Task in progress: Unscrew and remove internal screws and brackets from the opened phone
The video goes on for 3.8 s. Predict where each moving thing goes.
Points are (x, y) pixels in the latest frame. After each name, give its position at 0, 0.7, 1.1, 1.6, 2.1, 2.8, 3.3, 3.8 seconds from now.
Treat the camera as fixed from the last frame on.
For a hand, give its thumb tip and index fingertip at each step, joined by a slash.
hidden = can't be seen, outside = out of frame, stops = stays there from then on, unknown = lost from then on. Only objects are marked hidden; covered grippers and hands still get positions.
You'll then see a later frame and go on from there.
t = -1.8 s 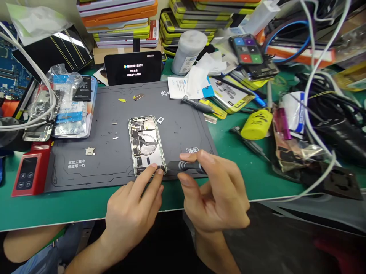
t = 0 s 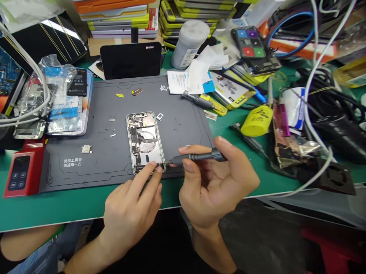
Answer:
gray precision screwdriver: (196, 158) (173, 180) (172, 181) (171, 182) (172, 182) (215, 163) (187, 160) (187, 160)
right hand: (184, 159)/(215, 139) (174, 175)/(158, 164) (169, 161)/(156, 153) (172, 195)/(158, 182) (172, 208)/(155, 189) (216, 162)/(258, 132) (192, 160)/(205, 131) (192, 161)/(204, 134)

